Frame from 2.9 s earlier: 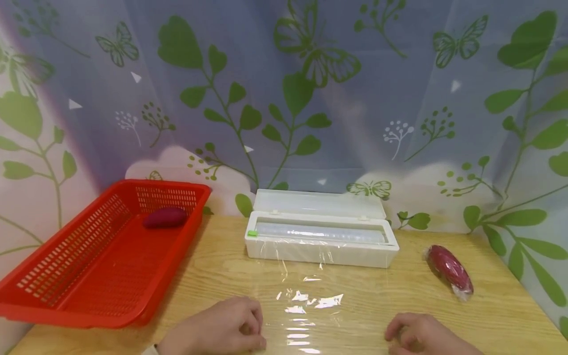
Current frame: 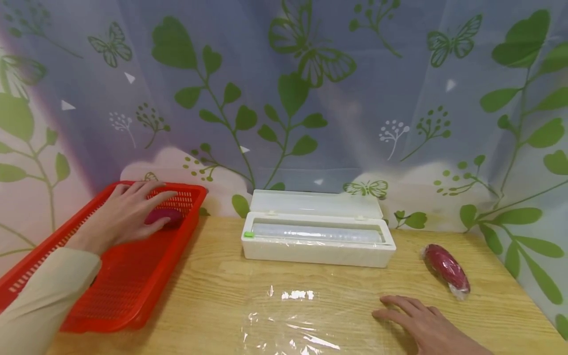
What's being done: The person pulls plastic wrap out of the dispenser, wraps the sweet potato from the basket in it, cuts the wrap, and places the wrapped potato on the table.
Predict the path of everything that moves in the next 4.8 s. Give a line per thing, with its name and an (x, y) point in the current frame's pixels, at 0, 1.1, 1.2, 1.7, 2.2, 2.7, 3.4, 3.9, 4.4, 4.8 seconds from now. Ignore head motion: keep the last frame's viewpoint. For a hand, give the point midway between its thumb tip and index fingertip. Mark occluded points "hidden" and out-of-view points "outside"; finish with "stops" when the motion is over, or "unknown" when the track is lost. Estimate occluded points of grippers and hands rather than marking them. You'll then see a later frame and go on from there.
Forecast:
purple sweet potato: (163, 217) (169, 218) (169, 218) (171, 217) (172, 217) (170, 214) (165, 202) (167, 202) (173, 201) (178, 201)
left hand: (177, 206) (181, 218) (180, 218) (180, 218) (180, 217) (180, 213) (177, 201) (178, 201) (185, 199) (189, 200)

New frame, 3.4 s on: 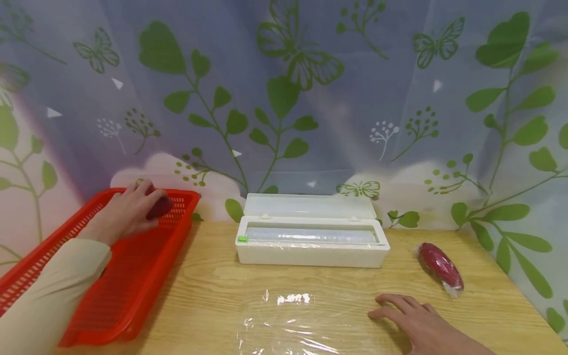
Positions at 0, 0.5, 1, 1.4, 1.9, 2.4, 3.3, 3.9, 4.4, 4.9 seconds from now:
purple sweet potato: (156, 208) (159, 208) (164, 207) (169, 206) (176, 209) (188, 211) (208, 218) (230, 226) (249, 237) (274, 254)
left hand: (169, 207) (170, 207) (177, 204) (181, 205) (188, 210) (199, 210) (218, 218) (240, 225) (258, 236) (282, 252)

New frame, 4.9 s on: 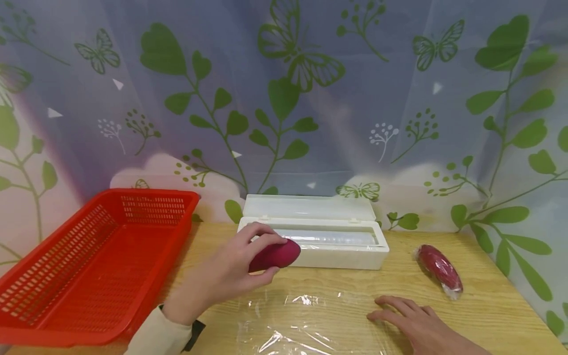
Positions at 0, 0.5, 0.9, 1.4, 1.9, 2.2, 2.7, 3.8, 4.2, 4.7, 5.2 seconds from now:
purple sweet potato: (273, 255) (298, 284) (308, 298) (309, 299) (308, 305) (304, 304) stops
clear plastic wrap sheet: (311, 317) (311, 317) (311, 317) (311, 317) (311, 317) (311, 317) (313, 319) (316, 311) (317, 308) (317, 304) (316, 297)
left hand: (281, 253) (305, 279) (314, 293) (317, 293) (311, 297) (297, 308) outside (253, 315) (253, 305) (251, 300) (253, 285)
right hand: (369, 329) (369, 330) (369, 329) (369, 330) (369, 331) (371, 329) (374, 334) (386, 333) (387, 340) (380, 328) (379, 293)

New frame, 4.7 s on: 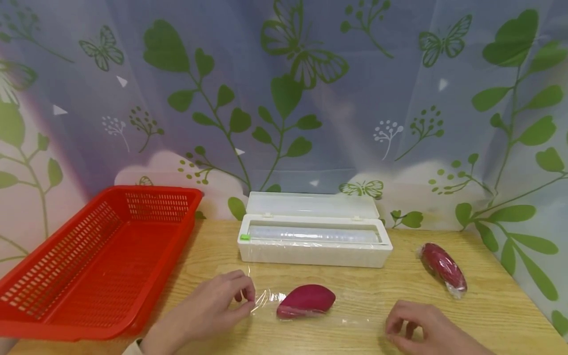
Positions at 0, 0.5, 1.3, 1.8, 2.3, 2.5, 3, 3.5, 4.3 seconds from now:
purple sweet potato: (306, 301) (306, 301) (306, 301) (306, 301) (306, 301) (306, 301) (305, 300) (304, 293) (307, 280)
clear plastic wrap sheet: (319, 302) (319, 295) (317, 294) (317, 296) (314, 295) (312, 294) (311, 292) (311, 286) (311, 276)
left hand: (254, 297) (256, 282) (260, 280) (258, 284) (260, 271) (279, 284) (297, 300) (298, 291) (295, 274)
right hand: (383, 327) (382, 291) (367, 286) (378, 283) (365, 302) (341, 311) (321, 304) (317, 289) (317, 275)

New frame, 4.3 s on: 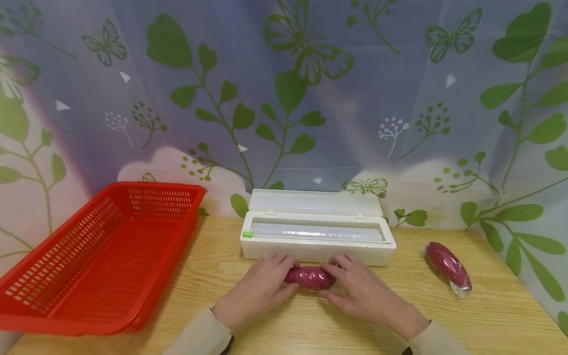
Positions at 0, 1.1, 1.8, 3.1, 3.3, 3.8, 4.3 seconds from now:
clear plastic wrap sheet: (313, 274) (310, 273) (297, 273) stops
left hand: (297, 272) (288, 264) (258, 231) stops
right hand: (319, 273) (325, 278) (312, 254) (254, 231) stops

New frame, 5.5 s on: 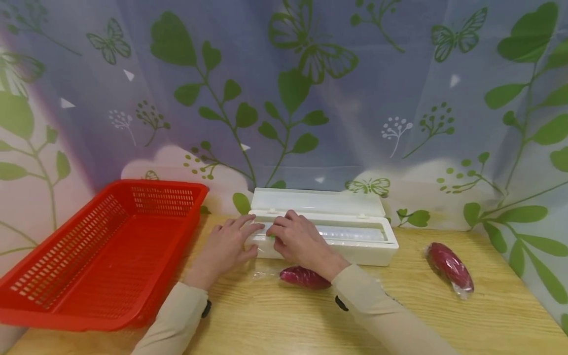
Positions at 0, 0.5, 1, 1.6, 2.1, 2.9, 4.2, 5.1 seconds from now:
green slide cutter: (271, 235) (277, 235) (282, 236) (310, 235) (315, 235) (327, 237) (353, 240) (358, 241)
right hand: (273, 234) (279, 234) (285, 236) (313, 236) (318, 238) (330, 239) (352, 239) (355, 240)

